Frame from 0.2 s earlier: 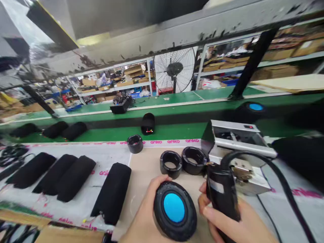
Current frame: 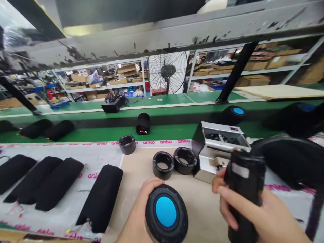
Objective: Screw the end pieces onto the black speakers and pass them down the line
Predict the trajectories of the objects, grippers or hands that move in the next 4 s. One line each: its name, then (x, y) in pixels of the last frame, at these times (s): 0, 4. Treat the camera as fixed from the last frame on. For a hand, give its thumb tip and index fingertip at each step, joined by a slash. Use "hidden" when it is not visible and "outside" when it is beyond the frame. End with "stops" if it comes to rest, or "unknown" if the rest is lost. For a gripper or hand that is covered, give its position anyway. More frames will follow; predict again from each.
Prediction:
black plastic end ring: (185, 158) (174, 207)
left hand: outside/(160, 183) outside/(147, 171)

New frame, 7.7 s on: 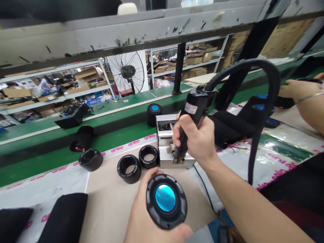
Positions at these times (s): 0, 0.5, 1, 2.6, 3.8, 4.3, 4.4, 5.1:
black electric screwdriver: (191, 122) (237, 106) hidden hidden hidden hidden hidden (194, 121)
left hand: (185, 227)/(159, 173) (182, 224)/(162, 173) (188, 224)/(166, 176) (198, 231)/(165, 183) (193, 223)/(164, 174) unknown

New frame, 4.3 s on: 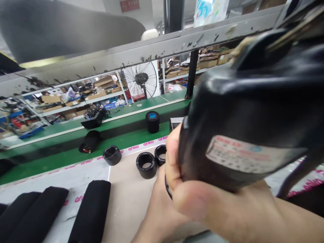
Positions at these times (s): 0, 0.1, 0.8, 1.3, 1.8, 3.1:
black electric screwdriver: hidden hidden (209, 119) (232, 107) (202, 127) (196, 103)

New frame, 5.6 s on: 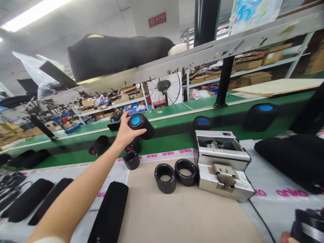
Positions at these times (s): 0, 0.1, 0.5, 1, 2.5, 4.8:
black electric screwdriver: hidden hidden hidden (227, 206) hidden (189, 222)
black cylindrical speaker with blue disc: (140, 126) (125, 133) (155, 224) (153, 226) (155, 219) (156, 227)
black plastic end ring: (186, 170) (186, 170) (186, 170) (186, 170) hidden (171, 225)
left hand: (146, 127)/(132, 112) (131, 138)/(107, 116) outside/(142, 192) outside/(157, 195) outside/(151, 193) outside/(151, 187)

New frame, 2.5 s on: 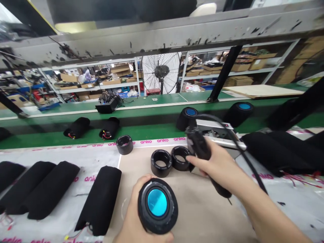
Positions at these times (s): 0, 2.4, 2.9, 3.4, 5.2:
black electric screwdriver: hidden (194, 206) (238, 186) (309, 155) hidden
black cylindrical speaker with blue disc: (157, 205) (163, 210) (158, 212) (174, 210) (204, 201)
black plastic end ring: hidden (169, 206) (166, 206) (172, 210) (196, 200)
left hand: (166, 233)/(148, 178) outside/(149, 173) outside/(151, 178) (194, 242)/(167, 179) (229, 241)/(195, 172)

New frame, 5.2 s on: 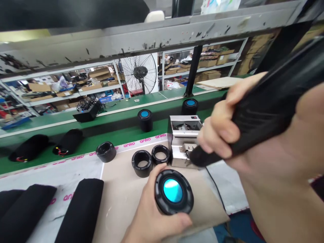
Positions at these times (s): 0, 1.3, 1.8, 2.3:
left hand: (191, 225)/(167, 168) (196, 234)/(172, 170) (198, 232)/(172, 171) (194, 232)/(164, 168)

